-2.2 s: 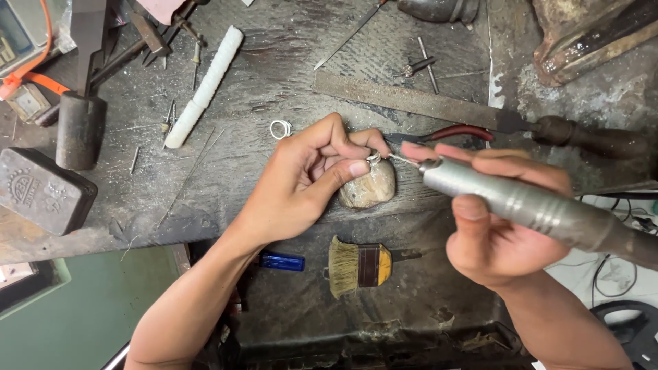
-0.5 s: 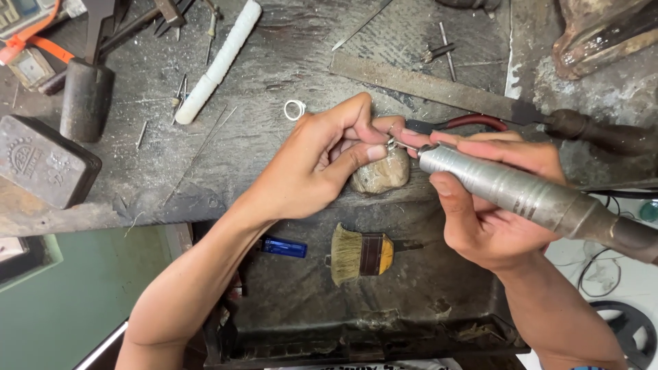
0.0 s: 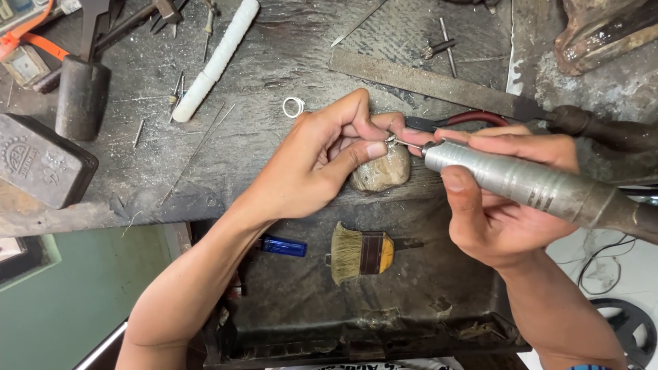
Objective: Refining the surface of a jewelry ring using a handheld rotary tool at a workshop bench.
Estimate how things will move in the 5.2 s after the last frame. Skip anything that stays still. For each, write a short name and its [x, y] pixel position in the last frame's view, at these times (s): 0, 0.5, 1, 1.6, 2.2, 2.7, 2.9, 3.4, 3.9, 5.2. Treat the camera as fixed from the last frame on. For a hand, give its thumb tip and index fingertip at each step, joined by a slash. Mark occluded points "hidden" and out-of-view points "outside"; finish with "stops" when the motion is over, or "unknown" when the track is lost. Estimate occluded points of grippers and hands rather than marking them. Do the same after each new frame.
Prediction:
silver rotary tool handpiece: [529, 185] [519, 190] [521, 179] [538, 190] [563, 189] [575, 202] [562, 203] [541, 211] [584, 176] [539, 173]
silver ring: [390, 141] [389, 142] [387, 141] [389, 141] [372, 133] [350, 124] [350, 124] [350, 124] [366, 125] [384, 137]
white wax stick: [217, 62] [217, 62] [217, 62] [217, 62] [217, 62] [221, 57] [271, 79] [371, 150] [230, 45] [230, 45]
left hand: [385, 145]/[366, 150] [383, 146]/[359, 150] [384, 143]/[361, 149] [380, 142]/[365, 150] [372, 141]/[356, 127] [217, 70]/[212, 57] [269, 96]/[265, 77] [363, 173]/[367, 156] [363, 130]/[371, 108] [393, 154]/[391, 125]
right hand: [449, 168]/[491, 141] [427, 163]/[467, 141] [429, 154]/[471, 137] [458, 174]/[499, 143] [492, 170]/[529, 144] [489, 179]/[526, 151] [477, 187]/[512, 156] [462, 198]/[487, 168] [521, 169]/[575, 131] [483, 172]/[518, 140]

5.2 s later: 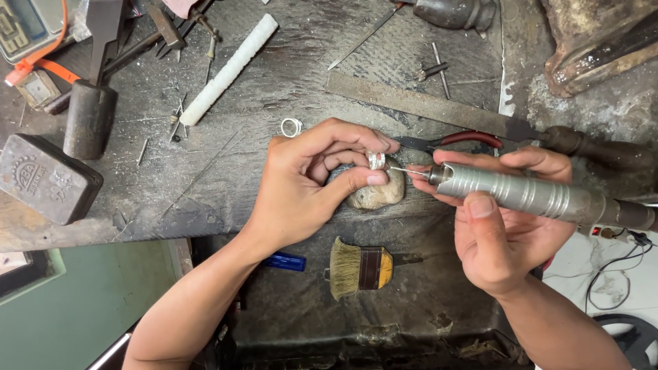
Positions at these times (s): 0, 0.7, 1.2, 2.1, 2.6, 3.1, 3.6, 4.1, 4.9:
silver rotary tool handpiece: [529, 195] [537, 184] [536, 190] [523, 206] [512, 210] [509, 213] [509, 213] [513, 200] [515, 202]
left hand: [385, 176]/[383, 148] [382, 166]/[376, 141] [377, 168]/[381, 160] [382, 167]/[362, 168] [386, 165]/[346, 170] [379, 166]/[346, 169] [381, 166]/[347, 169] [385, 165]/[346, 167] [383, 160]/[356, 171]
right hand: [474, 194]/[508, 163] [488, 181]/[535, 146] [491, 184]/[505, 160] [463, 199]/[500, 168] [450, 197]/[496, 170] [428, 189]/[476, 167] [427, 190]/[471, 164] [432, 186]/[476, 157] [442, 187]/[484, 160]

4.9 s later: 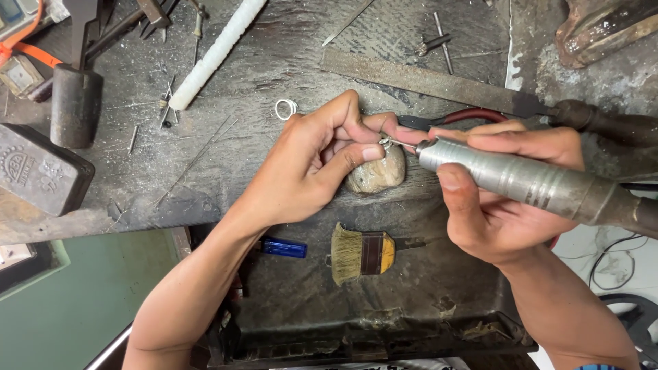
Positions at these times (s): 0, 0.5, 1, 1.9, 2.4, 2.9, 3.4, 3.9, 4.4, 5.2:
silver rotary tool handpiece: [524, 180] [523, 183] [525, 187] [538, 186] [546, 180] [544, 167] [542, 160] [538, 156] [543, 156] [543, 157]
left hand: [383, 139]/[355, 151] [385, 149]/[355, 159] [387, 146]/[352, 154] [386, 147]/[372, 139] [394, 158]/[362, 138] [394, 160]/[377, 144] [393, 163]/[364, 148] [392, 163]/[368, 151] [384, 150]/[378, 150] [377, 142]/[386, 132]
right hand: [446, 167]/[491, 137] [434, 167]/[473, 138] [427, 170]/[467, 139] [457, 171]/[498, 142] [472, 169]/[509, 139] [476, 163]/[506, 134] [478, 153]/[503, 124] [475, 150]/[498, 122] [477, 151]/[499, 126] [481, 150]/[503, 125]

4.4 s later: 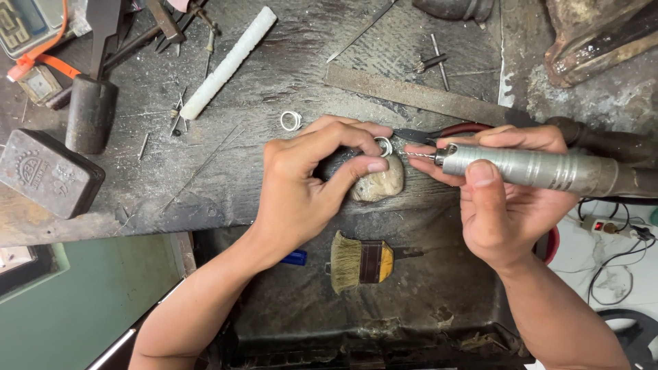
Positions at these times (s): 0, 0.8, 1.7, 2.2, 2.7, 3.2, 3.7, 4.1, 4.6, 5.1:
silver rotary tool handpiece: [533, 169] [533, 169] [554, 175] [415, 294] [455, 254] [503, 230] [497, 228] [493, 235] [525, 200] [528, 193]
silver ring: [381, 147] [384, 150] [293, 148] [293, 148] [293, 148] [293, 148] [293, 148] [293, 148] [293, 148] [348, 154]
white wax stick: [228, 64] [228, 64] [228, 64] [228, 64] [228, 64] [228, 64] [287, 107] [374, 185] [232, 80] [233, 85]
left hand: [385, 160]/[379, 160] [378, 152]/[387, 143] [303, 203]/[340, 201] [412, 294]/[431, 284] [386, 296]/[405, 294] [248, 125]/[236, 80] [269, 137]/[272, 103] [348, 222]/[355, 195] [268, 146]/[279, 124] [361, 168]/[356, 143]
right hand: [472, 162]/[492, 140] [475, 162]/[497, 139] [489, 164]/[505, 144] [370, 314]/[358, 284] [398, 250]/[407, 224] [443, 224]/[464, 192] [444, 225]/[461, 193] [438, 234]/[455, 197] [479, 201]/[524, 170] [490, 194]/[519, 171]

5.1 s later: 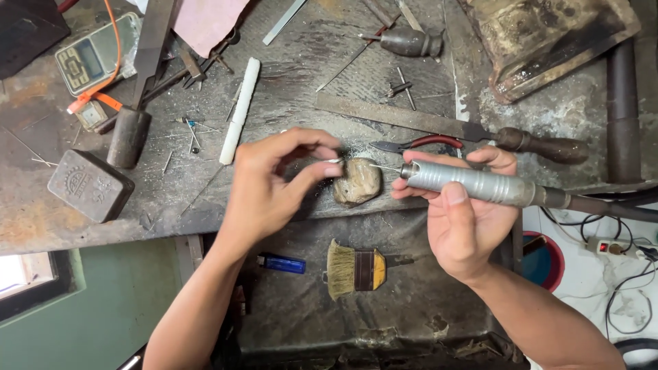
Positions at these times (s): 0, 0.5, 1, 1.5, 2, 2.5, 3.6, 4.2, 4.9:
silver rotary tool handpiece: [478, 184] [475, 171] [465, 183] [459, 187] [460, 187] [463, 172] [456, 170] stops
silver ring: [334, 161] [354, 162] [357, 162] stops
left hand: [342, 169]/[337, 149] [350, 167]/[360, 155] [348, 160]/[359, 158] [352, 162]/[365, 152] [360, 166]/[325, 171] [353, 164]/[351, 163] [352, 157]/[326, 160] stops
right hand: [448, 186]/[471, 167] [447, 172]/[470, 147] [428, 184]/[439, 163] [421, 183]/[437, 164] [421, 185]/[439, 165] [420, 170]/[441, 149] [414, 167]/[438, 151] stops

